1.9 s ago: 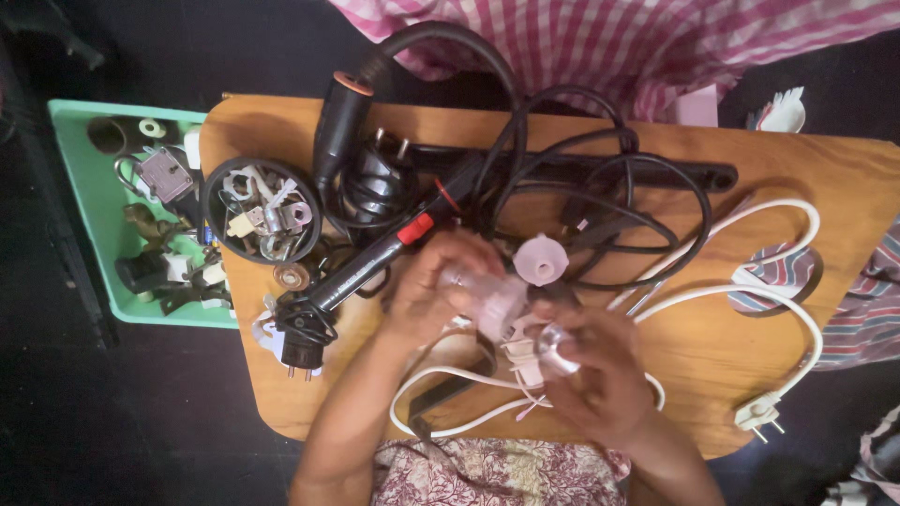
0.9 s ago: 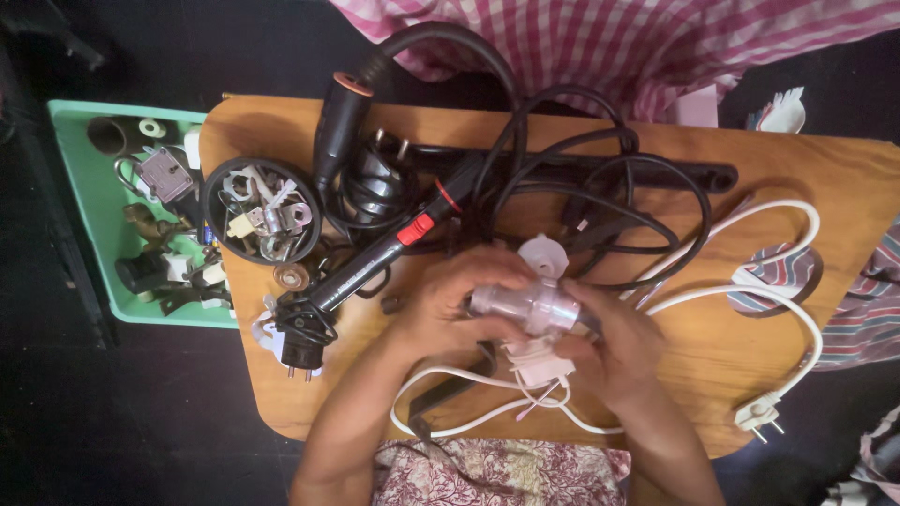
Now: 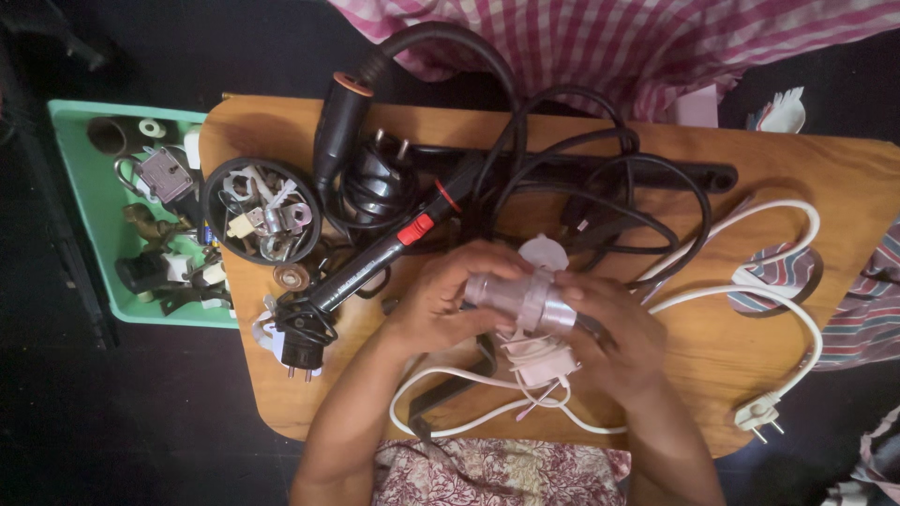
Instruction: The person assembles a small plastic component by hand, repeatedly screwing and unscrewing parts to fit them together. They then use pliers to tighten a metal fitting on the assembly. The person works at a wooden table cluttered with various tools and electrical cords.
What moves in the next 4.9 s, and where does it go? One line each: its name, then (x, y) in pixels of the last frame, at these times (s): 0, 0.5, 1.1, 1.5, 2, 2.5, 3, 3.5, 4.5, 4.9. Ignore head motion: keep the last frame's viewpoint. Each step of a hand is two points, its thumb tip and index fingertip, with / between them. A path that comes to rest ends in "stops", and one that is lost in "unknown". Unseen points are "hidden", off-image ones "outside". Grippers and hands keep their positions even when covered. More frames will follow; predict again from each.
clear plastic cylindrical body: (506, 297) (506, 295) (507, 294) (514, 302) (513, 295) (520, 305) (496, 310) (531, 380) (535, 378) (551, 371)
shiny metal cap fitting: (558, 312) (554, 311) (554, 308) (565, 311) (563, 304) (565, 309) (533, 337) (572, 404) (574, 400) (602, 360)
left hand: (510, 329)/(515, 276) (508, 328)/(513, 274) (512, 325)/(514, 271) (517, 334)/(521, 279) (520, 324)/(522, 273) (525, 339)/(532, 292) (492, 322)/(502, 280) (541, 403)/(549, 374) (538, 384)/(535, 351) (545, 416)/(540, 341)
right hand: (553, 323)/(570, 290) (551, 321)/(567, 295) (552, 320)/(565, 289) (558, 323)/(577, 279) (556, 321)/(564, 280) (560, 328)/(566, 290) (536, 339)/(552, 315) (584, 380)/(592, 369) (572, 407)/(591, 369) (558, 370)/(567, 344)

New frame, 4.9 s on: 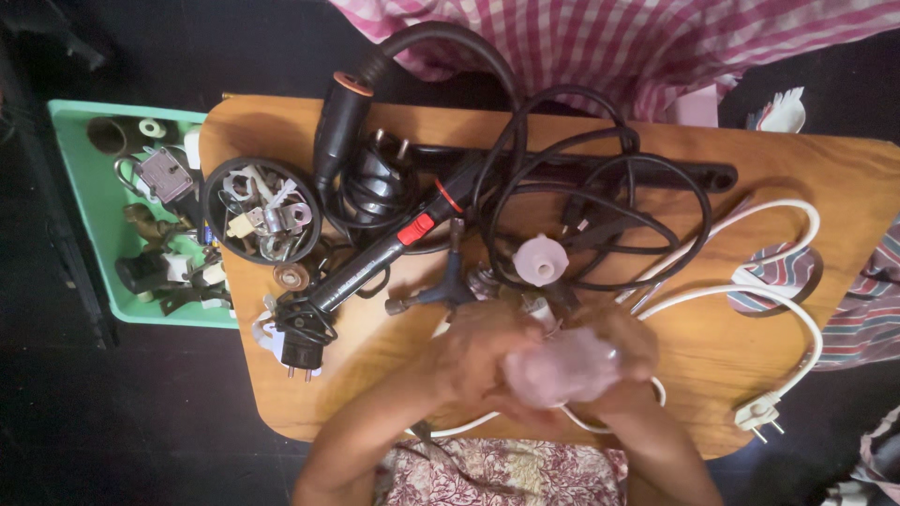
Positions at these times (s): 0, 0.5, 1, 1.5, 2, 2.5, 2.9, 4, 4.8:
clear plastic cylindrical body: (551, 370) (497, 324) (532, 312) (529, 300) (531, 302) (537, 306) (535, 299) (527, 301) (514, 339)
shiny metal cap fitting: (602, 358) (538, 334) (480, 312) (475, 290) (482, 292) (490, 295) (484, 285) (491, 301) (479, 328)
pink funnel-shaped plastic cap: (540, 260) (538, 262) (581, 319) (570, 298) (571, 304) (584, 313) (574, 299) (567, 303) (551, 361)
left hand: (545, 414)/(540, 339) (521, 344)/(490, 290) (515, 330)/(509, 285) (518, 322)/(524, 285) (522, 323)/(527, 282) (525, 332)/(540, 297) (520, 317)/(530, 283) (523, 319)/(529, 275) (506, 369)/(527, 312)
right hand: (558, 368)/(568, 342) (537, 291)/(552, 256) (605, 317)/(608, 308) (589, 312)/(587, 298) (571, 332)/(575, 294) (575, 330)/(581, 273) (568, 330)/(577, 278) (567, 324)/(578, 282) (548, 381)/(550, 350)

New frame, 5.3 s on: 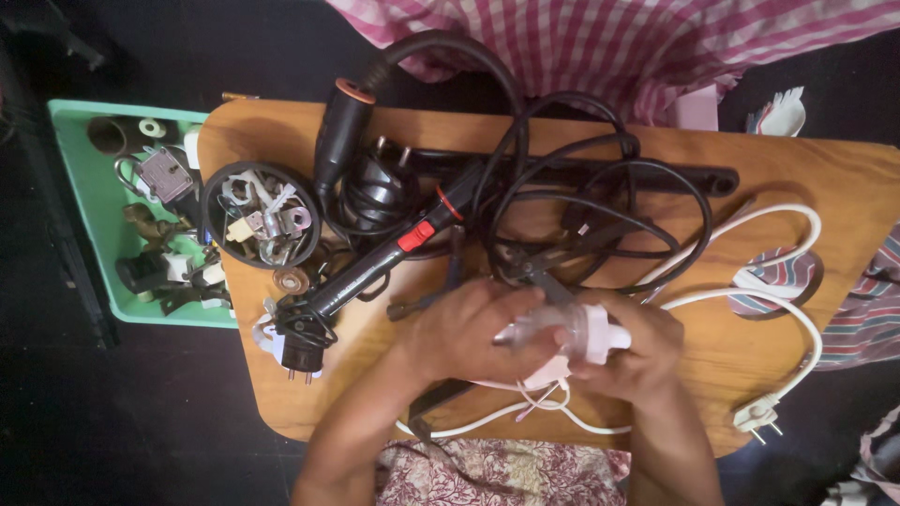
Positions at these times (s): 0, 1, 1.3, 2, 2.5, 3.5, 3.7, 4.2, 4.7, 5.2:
clear plastic cylindrical body: (551, 329) (552, 370) (557, 372) (548, 375) (543, 367) (561, 391) (572, 395) (544, 403) (568, 383) (572, 327)
shiny metal cap fitting: (509, 335) hidden hidden (515, 376) hidden hidden hidden (516, 396) (530, 372) (544, 348)
pink funnel-shaped plastic cap: (603, 335) (575, 397) (588, 371) (584, 403) (575, 366) (590, 417) (602, 414) (573, 438) (604, 386) (613, 321)
left hand: (542, 333)/(554, 336) (546, 381)/(546, 349) (548, 407)/(541, 376) (560, 397)/(548, 354) (574, 404)/(539, 356) (546, 395)/(572, 357) (547, 393)/(567, 358) (539, 439)/(554, 385) (562, 404)/(568, 344) (569, 355)/(556, 305)
right hand: (564, 353)/(590, 298) (556, 376)/(579, 346) (588, 372)/(573, 339) (572, 385)/(581, 372) (549, 392)/(603, 353) (560, 425)/(602, 376) (580, 409)/(610, 371) (537, 467)/(575, 414) (610, 391)/(603, 349) (628, 323)/(609, 285)

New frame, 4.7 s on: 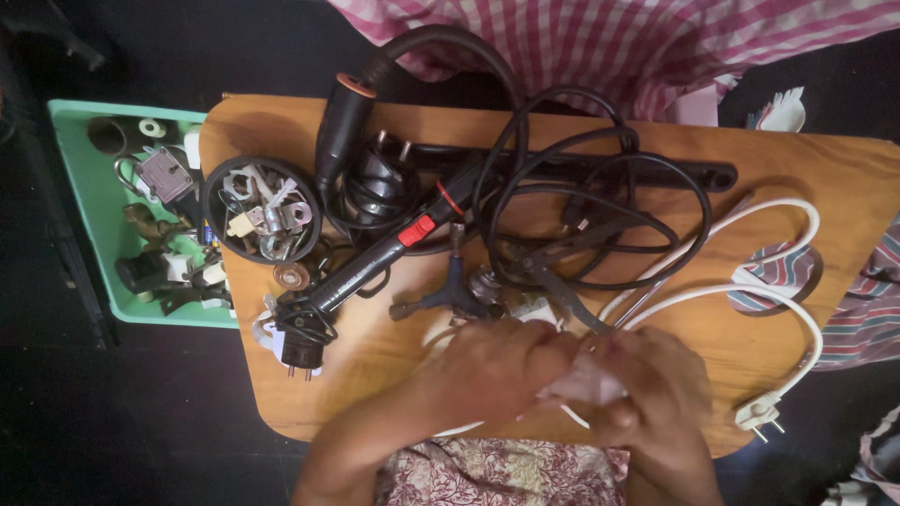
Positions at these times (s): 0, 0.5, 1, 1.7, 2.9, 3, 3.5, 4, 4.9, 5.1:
clear plastic cylindrical body: (570, 382) (574, 326) (543, 319) (443, 287) (442, 280) (435, 283) (428, 296) (460, 292) (531, 363) (545, 376)
shiny metal cap fitting: (531, 371) (546, 347) (506, 311) (410, 259) (405, 270) (399, 270) (401, 272) (424, 278) (502, 352) (507, 344)
pink funnel-shaped plastic cap: (606, 385) (615, 320) (588, 327) (477, 325) (489, 294) (480, 302) (469, 328) (507, 311) (555, 408) (562, 417)
dark metal pliers: (546, 278) (546, 278) (546, 278) (533, 271) (582, 337) (582, 354) (548, 335) (544, 330) (545, 301) (545, 301)
left hand: (563, 404)/(569, 344) (571, 354)/(558, 305) (518, 349)/(516, 266) (404, 302)/(431, 230) (419, 307)/(418, 239) (409, 306)/(422, 239) (364, 276)/(429, 254) (420, 284)/(455, 267) (542, 389)/(548, 344) (550, 374)/(553, 344)
right hand: (611, 389)/(605, 348) (630, 322)/(611, 285) (614, 348)/(576, 289) (554, 295)/(545, 263) (624, 342)/(609, 322) (635, 362)/(609, 339) (585, 325)/(583, 337) (564, 337)/(573, 296) (542, 373)/(564, 366) (557, 380)/(576, 385)

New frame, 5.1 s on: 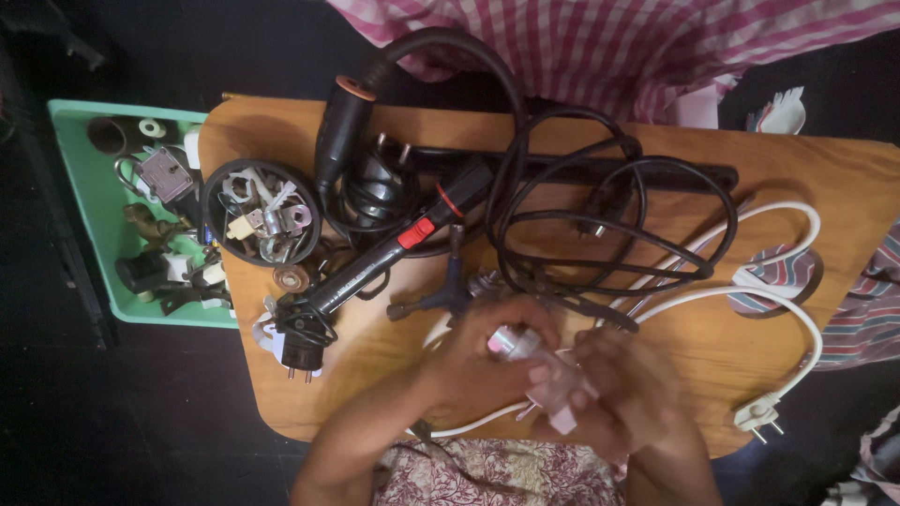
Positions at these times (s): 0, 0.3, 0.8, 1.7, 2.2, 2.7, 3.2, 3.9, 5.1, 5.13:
clear plastic cylindrical body: (546, 374) (553, 392) (567, 377) (560, 337) (550, 337) (551, 356) (554, 344) (556, 366) (548, 362) (545, 363)
shiny metal cap fitting: (508, 342) (512, 372) (518, 376) (590, 340) (586, 333) (591, 356) (588, 338) (593, 375) (580, 379) (579, 383)
pink funnel-shaped plastic cap: (562, 415) (581, 434) (617, 377) (543, 353) (499, 339) hidden hidden hidden hidden hidden
left hand: (550, 372)/(554, 342) (550, 406)/(553, 359) (551, 411)/(552, 347) (560, 380)/(550, 327) (552, 376)/(527, 335) (531, 371)/(532, 342) (577, 392)/(538, 338) (532, 342)/(531, 339) (528, 336)/(526, 330) (534, 335)/(529, 328)
right hand: (558, 377)/(577, 382) (584, 412)/(592, 400) (606, 394)/(588, 355) (576, 343)/(594, 308) (609, 336)/(579, 314) (602, 368)/(580, 329) (600, 336)/(569, 322) (597, 379)/(594, 351) (562, 371)/(590, 336) (562, 372)/(588, 340)

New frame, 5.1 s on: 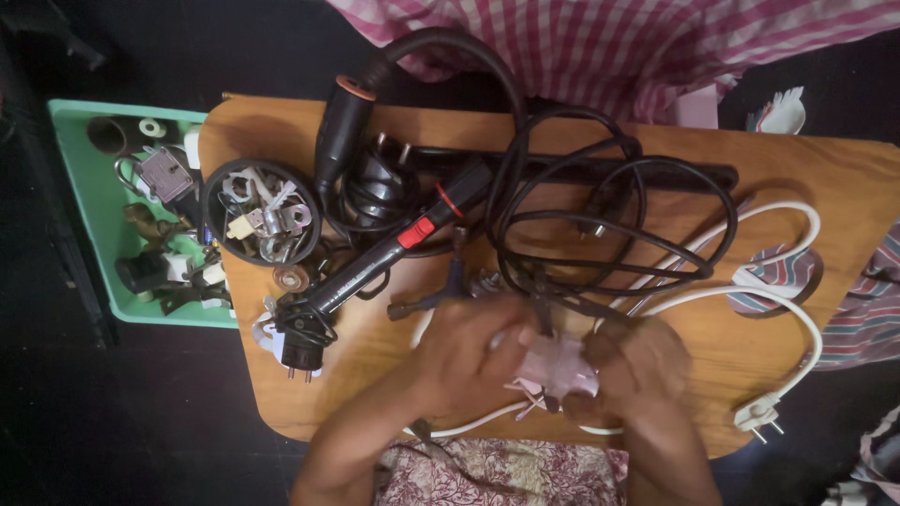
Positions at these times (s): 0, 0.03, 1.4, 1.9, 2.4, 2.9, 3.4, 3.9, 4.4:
clear plastic cylindrical body: (548, 363) (546, 364) (513, 301) (509, 301) (510, 301) (512, 304) (519, 306) (519, 306) (536, 312)
shiny metal cap fitting: (581, 379) (580, 384) (557, 311) (609, 288) (616, 270) (558, 306) (555, 313) (556, 316) (573, 308)
left hand: (528, 336)/(527, 331) (535, 336)/(530, 329) (497, 286)/(502, 274) (490, 282)/(498, 275) (489, 282)/(497, 273) (494, 284)/(498, 275) (499, 286)/(503, 276) (499, 286)/(503, 283) (518, 310)/(510, 289)
right hand: (563, 372)/(590, 337) (563, 373)/(589, 341) (552, 339)/(561, 307) (623, 310)/(610, 284) (614, 286)/(616, 244) (553, 327)/(566, 298) (542, 334)/(557, 316) (540, 351)/(566, 284) (561, 319)/(572, 285)

